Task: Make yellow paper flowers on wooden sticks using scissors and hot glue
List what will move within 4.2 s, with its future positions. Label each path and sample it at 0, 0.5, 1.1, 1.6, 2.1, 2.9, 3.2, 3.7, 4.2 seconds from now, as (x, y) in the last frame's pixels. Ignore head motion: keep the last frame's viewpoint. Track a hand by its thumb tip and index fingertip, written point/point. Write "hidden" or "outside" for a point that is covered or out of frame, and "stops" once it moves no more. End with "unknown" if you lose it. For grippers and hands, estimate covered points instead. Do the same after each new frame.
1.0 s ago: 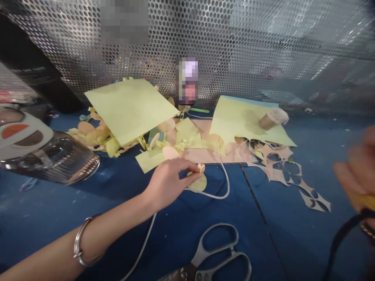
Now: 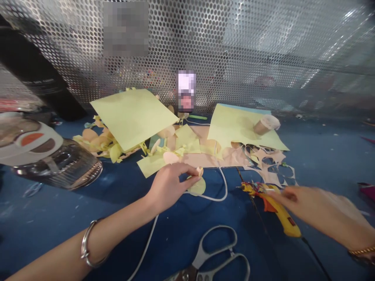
paper flower on stick with round yellow base: (197, 183) (198, 183) (197, 183) (196, 183) (195, 183) (195, 184) (197, 172) (195, 163) (196, 161)
left hand: (197, 177)/(198, 178) (198, 177)/(198, 178) (198, 178)/(199, 179) (172, 155)/(182, 154) (155, 138)/(164, 137) (178, 158)/(187, 157) (185, 161)/(186, 150) (185, 154)/(190, 150) (182, 155)/(185, 151)
right hand: (270, 195)/(284, 207) (208, 175)/(204, 170) (204, 172)/(202, 174) (205, 171)/(203, 176) (204, 173)/(202, 176) (205, 168)/(203, 170) (210, 153)/(209, 155) (215, 147)/(212, 149) (214, 151)/(212, 154)

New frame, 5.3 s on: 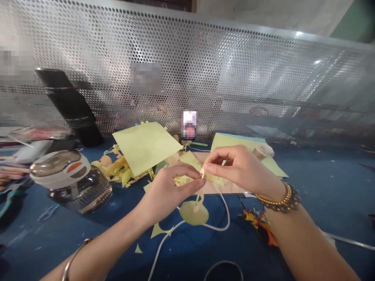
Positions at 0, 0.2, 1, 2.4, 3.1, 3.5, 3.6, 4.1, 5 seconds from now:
paper flower on stick with round yellow base: (196, 206) (196, 203) (195, 195) (197, 196) (197, 194) (198, 194) (199, 191) (201, 206) (203, 210)
small yellow paper rectangle: (149, 188) (149, 188) (149, 188) (149, 188) (149, 188) (149, 188) (151, 189) (160, 193) (162, 188)
left hand: (205, 179)/(204, 182) (203, 177)/(204, 182) (203, 175)/(203, 178) (203, 176)/(203, 177) (204, 175)/(204, 178) (204, 177)/(205, 177) (200, 172)/(200, 173) (176, 178)/(178, 173) (131, 208)/(137, 209)
right hand: (205, 166)/(206, 172) (206, 161)/(204, 170) (204, 165)/(202, 169) (229, 162)/(221, 156) (207, 165)/(205, 169) (206, 164)/(205, 170) (208, 164)/(206, 168) (204, 188)/(203, 192) (225, 193)/(218, 193)

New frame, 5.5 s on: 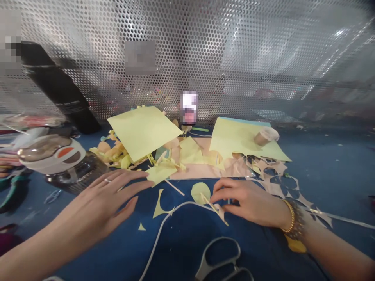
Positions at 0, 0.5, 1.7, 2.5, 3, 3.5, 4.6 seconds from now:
paper flower on stick with round yellow base: (203, 194) (201, 194) (196, 188) stops
left hand: (138, 198)/(154, 184) (186, 199)/(197, 199) (182, 201)/(195, 198) (180, 198)/(195, 198) (202, 179)/(199, 172) (200, 180)/(200, 181) (200, 181)/(201, 181)
right hand: (224, 205)/(210, 204) (221, 224)/(209, 217) (201, 173)/(198, 175) (206, 172)/(200, 173) (206, 173)/(199, 173) (205, 172)/(200, 171) (203, 174)/(203, 177)

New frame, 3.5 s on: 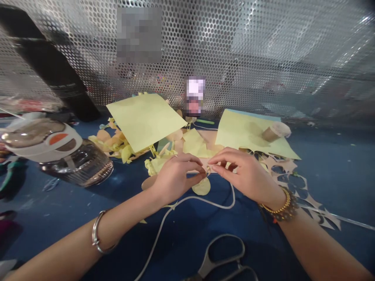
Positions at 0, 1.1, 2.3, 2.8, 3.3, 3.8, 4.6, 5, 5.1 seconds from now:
left hand: (206, 175)/(206, 176) (205, 176)/(206, 176) (205, 176)/(206, 176) (206, 176)/(206, 177) (206, 177)/(206, 176) (206, 177)/(206, 177) (207, 177)/(207, 176) (173, 139)/(173, 138) (171, 139)/(171, 138)
right hand: (213, 167)/(207, 166) (210, 169)/(210, 173) (211, 169)/(210, 172) (211, 170)/(210, 174) (212, 168)/(212, 175) (213, 169)/(213, 175) (213, 169)/(212, 175) (217, 167)/(214, 166) (223, 164)/(218, 163)

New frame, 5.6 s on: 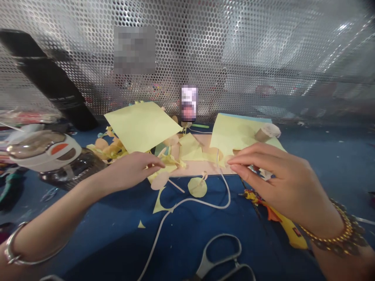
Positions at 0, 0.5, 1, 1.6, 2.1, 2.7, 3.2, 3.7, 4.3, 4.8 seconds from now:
pink paper oval: (159, 181) (138, 187) (154, 183) stops
left hand: (159, 167)/(165, 168) (139, 186)/(144, 177) (154, 169)/(158, 166) (157, 157)/(155, 160) (150, 157)/(153, 165) (148, 162)/(153, 166) (152, 166)/(155, 169) (172, 165)/(173, 165) (192, 198)/(195, 195) (190, 197)/(191, 192)
right hand: (236, 167)/(229, 167) (254, 169)/(249, 169) (240, 161)/(234, 161) (227, 161)/(218, 159) (225, 161)/(218, 159) (210, 163)/(207, 163) (216, 163)/(212, 164) (202, 160)/(202, 158) (250, 160)/(248, 162) (253, 169)/(255, 173)

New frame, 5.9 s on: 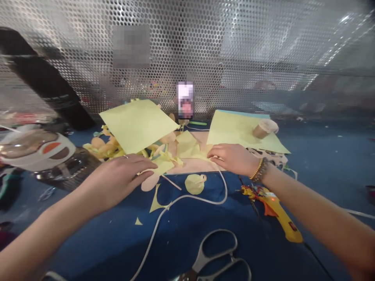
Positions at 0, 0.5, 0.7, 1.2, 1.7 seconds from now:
pink paper oval: (150, 182) (147, 182) (139, 195) (124, 200) hidden
left hand: (150, 171)/(154, 168) (145, 180)/(149, 172) (136, 192)/(141, 189) (138, 198)/(146, 178) (151, 183)/(154, 175)
right hand: (212, 157)/(209, 159) (202, 159)/(199, 157) (201, 160)/(198, 157) (216, 146)/(212, 144) (233, 147)/(227, 142)

